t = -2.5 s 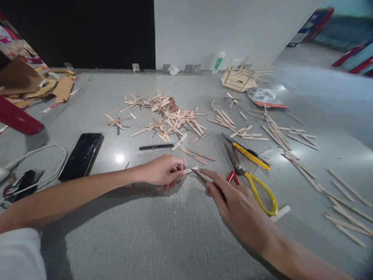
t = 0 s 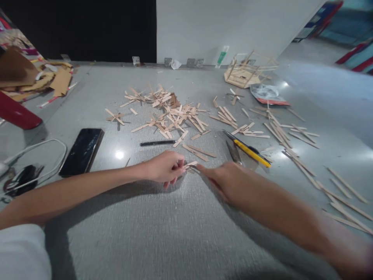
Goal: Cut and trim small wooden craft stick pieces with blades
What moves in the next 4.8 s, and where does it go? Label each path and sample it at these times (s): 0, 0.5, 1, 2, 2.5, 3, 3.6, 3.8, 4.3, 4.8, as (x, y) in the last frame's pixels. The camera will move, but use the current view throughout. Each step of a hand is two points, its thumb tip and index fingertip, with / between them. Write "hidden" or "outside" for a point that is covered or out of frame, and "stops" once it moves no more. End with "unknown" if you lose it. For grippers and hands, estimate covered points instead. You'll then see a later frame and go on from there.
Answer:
slim dark craft knife: (205, 177) (203, 170) (201, 163) (201, 161) (204, 176) (201, 165) (203, 176) (207, 181) (196, 165) hidden
right hand: (216, 181)/(199, 179) (222, 195)/(194, 176) (205, 167)/(207, 176) (201, 161)/(198, 170) (216, 188)/(193, 171) (203, 166)/(210, 175) (224, 190)/(204, 178) (223, 192)/(198, 171) (215, 173)/(206, 176) (213, 169)/(204, 173)

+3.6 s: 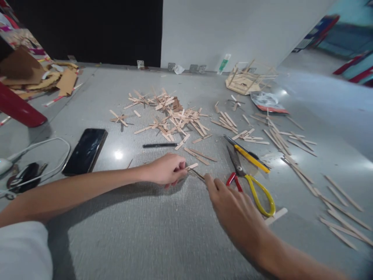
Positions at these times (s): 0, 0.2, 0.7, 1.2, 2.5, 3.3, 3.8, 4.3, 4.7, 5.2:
wooden craft stick: (190, 167) (189, 167) (190, 165) (189, 166) (190, 167) (190, 165) (224, 192) (194, 168) (193, 172) (195, 169)
slim dark craft knife: (204, 180) (208, 184) (198, 168) hidden (198, 177) (200, 177) (230, 196) (210, 177) (202, 176) hidden
left hand: (188, 173)/(181, 176) (188, 173)/(180, 175) (187, 173)/(180, 175) (186, 172)/(179, 174) (187, 173)/(179, 174) (189, 171)/(179, 176) (199, 208)/(210, 205) (189, 170)/(186, 181) (190, 172)/(181, 182) (191, 172)/(180, 182)
right hand: (225, 194)/(206, 182) (224, 196)/(200, 174) (217, 177)/(208, 180) (215, 172)/(206, 177) (220, 196)/(200, 176) (215, 185)/(199, 171) (226, 190)/(214, 184) (217, 184)/(212, 189) (223, 194)/(203, 171) (220, 195)/(201, 172)

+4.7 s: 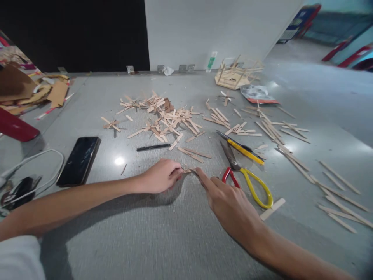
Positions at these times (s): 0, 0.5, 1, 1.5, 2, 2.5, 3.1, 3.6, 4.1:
right hand: (219, 191)/(198, 170) (217, 192)/(196, 171) (217, 189)/(196, 173) (212, 186)/(195, 173) (208, 172)/(200, 180) (211, 183)/(194, 174) (208, 176)/(196, 175) (209, 177)/(194, 173) unknown

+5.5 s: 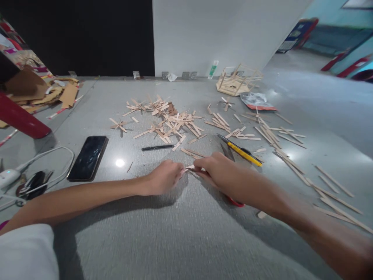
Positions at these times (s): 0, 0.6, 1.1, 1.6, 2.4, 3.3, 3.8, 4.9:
wooden craft stick: (188, 168) (189, 167) (188, 168) (189, 166) (217, 181) (214, 166) (190, 173) (183, 176)
slim dark craft knife: (202, 172) (203, 174) (197, 178) (201, 174) (219, 191) (239, 184) (219, 173) (193, 182)
left hand: (181, 173)/(175, 179) (181, 173)/(175, 179) (183, 171)/(175, 179) (181, 175)/(174, 179) (196, 187)/(198, 177) (208, 173)/(208, 175) (184, 175)/(178, 183) (178, 174)/(174, 176)
right hand: (198, 171)/(203, 182) (197, 172)/(201, 183) (204, 186)/(198, 194) (201, 174)/(203, 184) (213, 184)/(207, 180) (230, 186)/(220, 178) (217, 176)/(211, 171) (208, 184)/(194, 176)

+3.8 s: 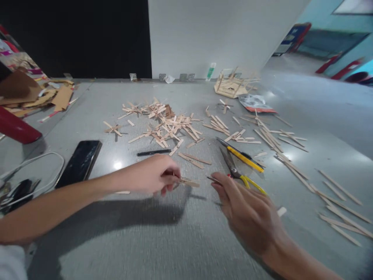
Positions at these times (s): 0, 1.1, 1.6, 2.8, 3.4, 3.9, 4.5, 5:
wooden craft stick: (187, 182) (180, 184) (179, 184) (183, 179) stops
slim dark craft knife: (218, 182) (190, 190) (190, 191) (201, 186) (201, 189) (207, 196) (202, 192) (202, 191)
left hand: (180, 183)/(174, 193) (175, 182)/(170, 184) (176, 182)/(172, 184) (180, 180)/(174, 190) (180, 182)/(174, 191) (178, 179)/(174, 190) (181, 181)/(174, 187) (180, 182)/(174, 187)
right hand: (216, 186)/(209, 180) (207, 193)/(192, 183) (205, 193)/(190, 185) (210, 192)/(194, 180) (210, 194)/(194, 179) (210, 193)/(199, 184) (211, 192)/(195, 182) (209, 192)/(194, 181)

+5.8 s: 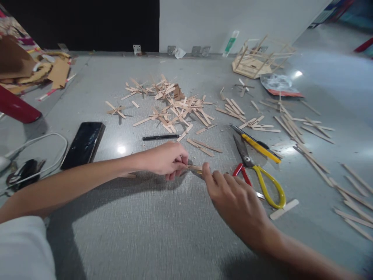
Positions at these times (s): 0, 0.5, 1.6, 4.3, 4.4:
wooden craft stick: (194, 167) (193, 167) (194, 171) (245, 174) (244, 171)
slim dark craft knife: (220, 180) (223, 177) (217, 179) (250, 197) (250, 197)
left hand: (187, 169)/(181, 175) (186, 168)/(180, 175) (189, 170)/(180, 177) (228, 180)/(211, 189) (230, 180)/(211, 187)
right hand: (223, 180)/(207, 167) (211, 171)/(216, 177) (223, 183)/(213, 183) unknown

